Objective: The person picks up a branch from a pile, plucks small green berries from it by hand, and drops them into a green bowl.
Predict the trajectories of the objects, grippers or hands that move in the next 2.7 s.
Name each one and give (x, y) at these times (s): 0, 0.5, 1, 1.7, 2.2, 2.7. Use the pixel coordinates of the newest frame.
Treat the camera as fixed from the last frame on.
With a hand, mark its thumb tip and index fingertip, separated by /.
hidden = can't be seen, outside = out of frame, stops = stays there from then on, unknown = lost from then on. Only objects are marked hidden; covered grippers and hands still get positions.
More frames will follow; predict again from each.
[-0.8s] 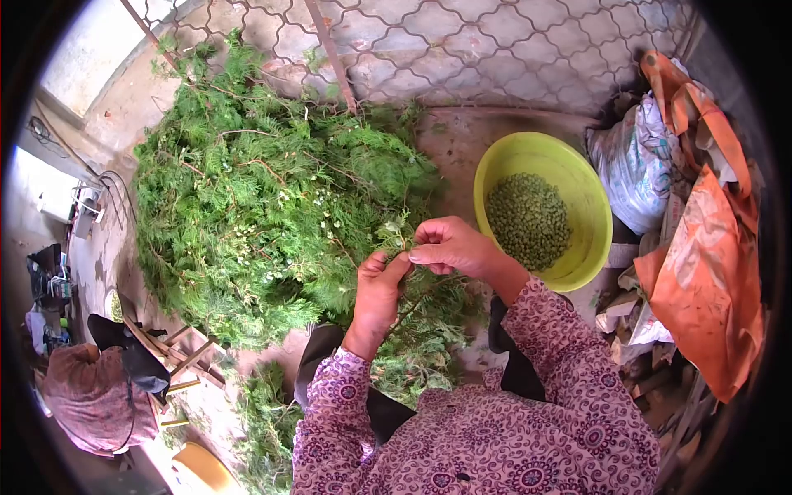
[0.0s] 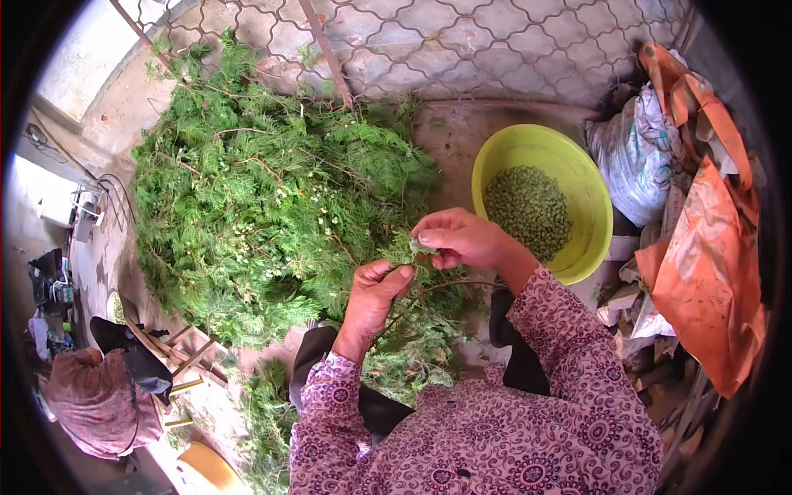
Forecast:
green cypress branch: (406, 272) (407, 273) (410, 272) (409, 273) (418, 273) (387, 263)
left hand: (410, 268)/(412, 271) (410, 269)/(412, 263) (418, 271)/(423, 267) (418, 270)/(419, 275) (427, 271)/(430, 273) (370, 230)/(368, 235)
right hand: (422, 237)/(417, 243) (432, 213)/(433, 214) (423, 253)/(421, 246) (423, 266)/(413, 252) (450, 199)/(444, 201) (464, 236)/(459, 206)

